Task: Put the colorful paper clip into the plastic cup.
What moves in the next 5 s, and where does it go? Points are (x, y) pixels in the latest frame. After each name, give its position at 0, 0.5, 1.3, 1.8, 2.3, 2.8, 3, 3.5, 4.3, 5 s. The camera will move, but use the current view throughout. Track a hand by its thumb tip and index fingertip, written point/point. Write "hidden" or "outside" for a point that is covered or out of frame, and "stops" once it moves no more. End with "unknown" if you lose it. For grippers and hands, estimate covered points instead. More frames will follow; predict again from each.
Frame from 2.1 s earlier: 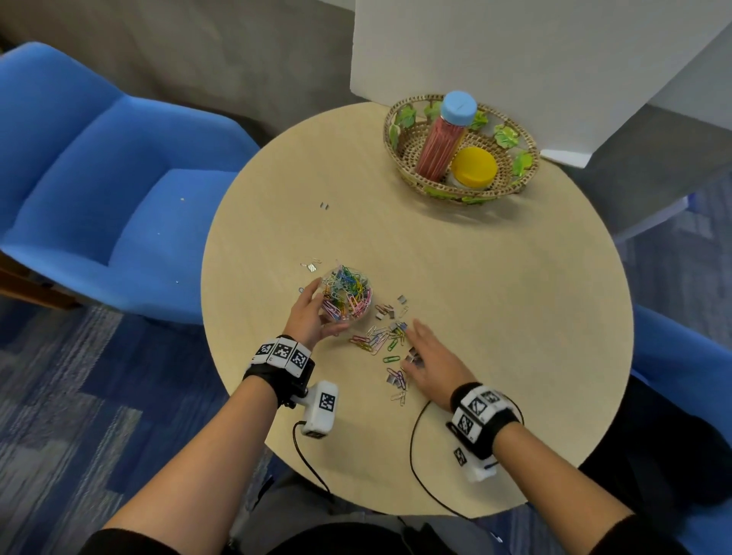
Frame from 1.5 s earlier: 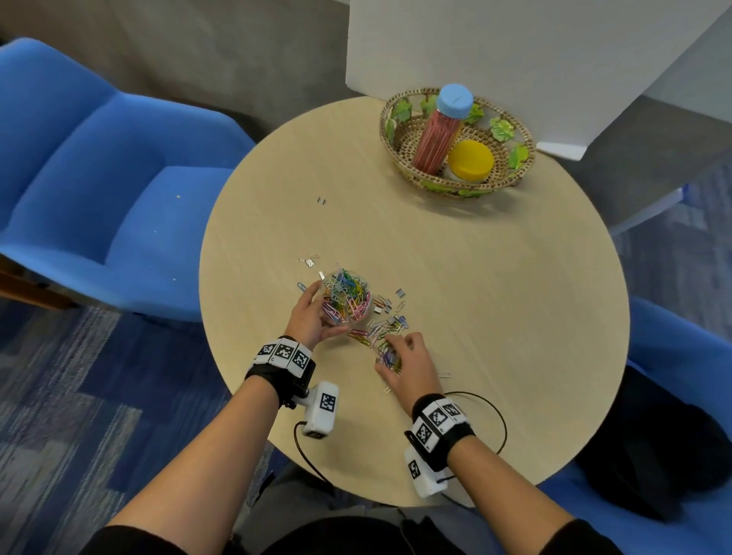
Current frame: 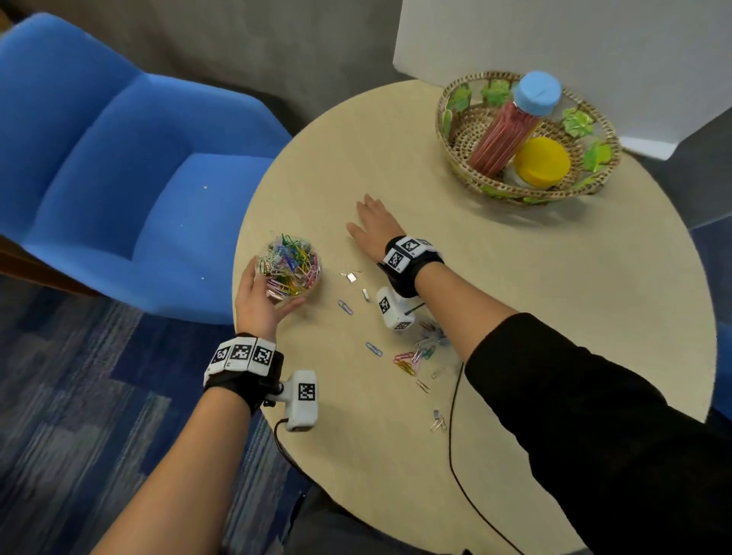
clear plastic cup of paper clips: (289, 267) (312, 283) (363, 301) (393, 317) (395, 321) (292, 287) (305, 295) (346, 299) (407, 334) (407, 332)
loose colorful paper clips: (419, 350) (419, 350) (443, 366) (472, 396) (472, 396) (472, 396) (472, 396) (472, 396) (472, 396) (461, 422)
left hand: (266, 278)/(260, 259) (313, 292)/(289, 281) (336, 303)/(337, 286) (367, 311)/(368, 295) (375, 317)/(376, 300) (264, 298)/(265, 279) (277, 304)/(278, 286) (321, 305)/(321, 286) (385, 330)/(385, 310) (382, 330)/(385, 312)
right hand: (350, 225)/(361, 202) (378, 336)/(355, 311) (436, 356)/(423, 338) (427, 313)/(428, 304) (421, 302)/(408, 299) (354, 349)/(344, 314) (381, 382)/(371, 342) (410, 381)/(421, 330) (450, 333)/(447, 321) (441, 417)/(451, 367)

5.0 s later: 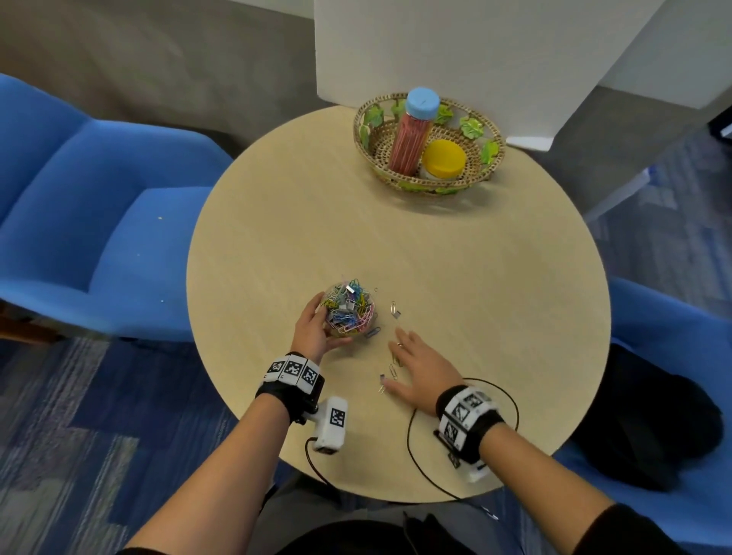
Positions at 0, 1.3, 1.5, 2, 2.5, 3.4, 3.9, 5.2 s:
clear plastic cup of paper clips: (349, 309) (362, 317) (358, 313) (357, 311) (343, 308) (339, 307) (343, 315) (328, 313)
loose colorful paper clips: (392, 366) (397, 352) (397, 352) (397, 352) (391, 348) (377, 331) (377, 390) (377, 390)
left hand: (325, 308)/(328, 295) (340, 314)/(343, 302) (335, 311)/(338, 298) (333, 311)/(336, 299) (319, 310)/(322, 297) (316, 310)/(317, 297) (321, 316)/(323, 302) (304, 315)/(306, 302)
right hand: (384, 376)/(391, 334) (416, 360)/(428, 351) (410, 399)/(431, 390) (416, 376)/(442, 355) (372, 366)/(395, 329) (385, 342)/(386, 343) (362, 301)/(360, 301) (382, 324)/(378, 324)

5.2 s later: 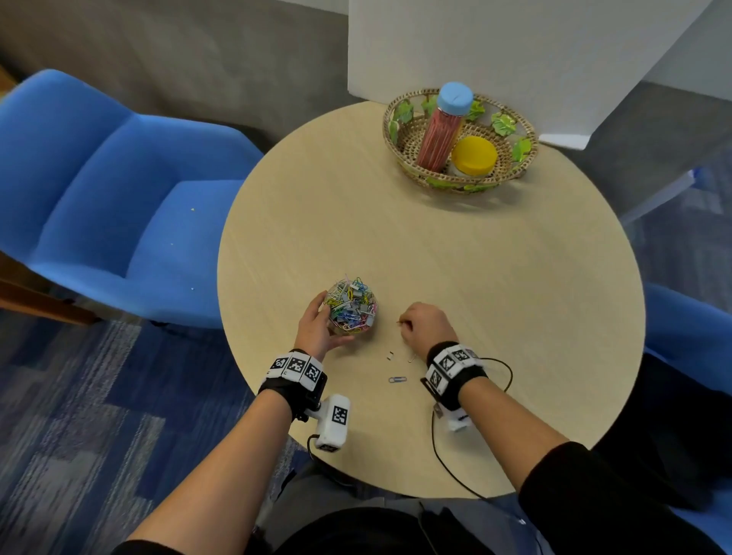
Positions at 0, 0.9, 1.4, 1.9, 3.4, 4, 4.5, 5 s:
clear plastic cup of paper clips: (351, 307) (362, 312) (364, 315) (371, 312) (363, 314) stops
left hand: (328, 307)/(330, 294) (339, 313)/(342, 300) (341, 316)/(343, 303) (350, 313)/(351, 300) (341, 314)/(342, 301) (335, 314)/(338, 301) stops
right hand: (404, 320)/(400, 320) (393, 363)/(399, 329) (413, 371)/(411, 361) (392, 309)/(390, 300) (404, 321)/(404, 317) (422, 370)/(416, 360) (409, 371)/(411, 361) (401, 360)/(401, 355)

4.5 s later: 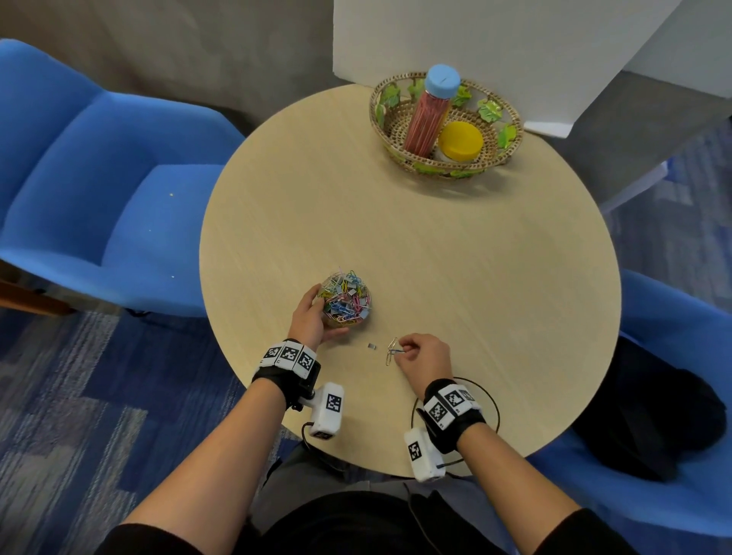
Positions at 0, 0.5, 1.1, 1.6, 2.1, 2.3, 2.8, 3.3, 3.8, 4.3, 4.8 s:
clear plastic cup of paper clips: (345, 299) (346, 300) (349, 299) (347, 300) (347, 300) (348, 300) (341, 302) (344, 301) (356, 305) (357, 304) (369, 295)
left hand: (322, 300)/(324, 287) (322, 301)/(324, 288) (327, 300)/(327, 287) (324, 301)/(324, 286) (324, 302)/(326, 288) (325, 301)/(326, 286) (319, 305)/(318, 289) (320, 302)/(321, 288) (332, 303)/(334, 289) (334, 304)/(333, 289) (345, 294)/(347, 279)
right hand: (396, 355)/(399, 345) (388, 344)/(388, 339) (397, 331)/(389, 327) (420, 338)/(405, 337) (401, 342)/(405, 345) (404, 331)/(405, 334) (378, 338)/(381, 339) (395, 326)/(393, 331) (393, 353)/(393, 352) (393, 358)/(394, 354) (408, 315)/(409, 320)

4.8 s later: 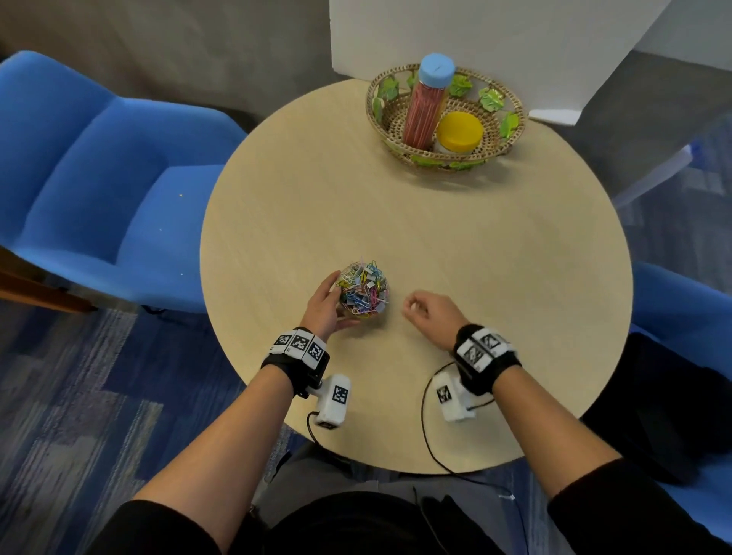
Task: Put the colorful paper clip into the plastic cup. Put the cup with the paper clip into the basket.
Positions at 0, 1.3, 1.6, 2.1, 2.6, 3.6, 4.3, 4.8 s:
clear plastic cup of paper clips: (364, 289) (445, 186) (495, 106) (485, 82) (460, 91) (462, 114) (382, 79) (279, 147)
woven basket with green leaves: (446, 118) (446, 118) (446, 118) (446, 118) (446, 118) (439, 116) (364, 100) (269, 181)
left hand: (339, 289)/(343, 273) (398, 202)/(393, 192) (401, 232)/(374, 198) (397, 233)/(373, 187) (396, 232)/(372, 186) (385, 121)/(353, 120) (310, 155)/(285, 139) (236, 247)/(205, 243)
right hand: (402, 309)/(404, 314) (438, 217)/(438, 161) (482, 140)/(492, 87) (468, 102)/(490, 66) (440, 110)/(465, 83) (490, 149)/(488, 136) (439, 111)/(429, 92) (347, 157)/(333, 148)

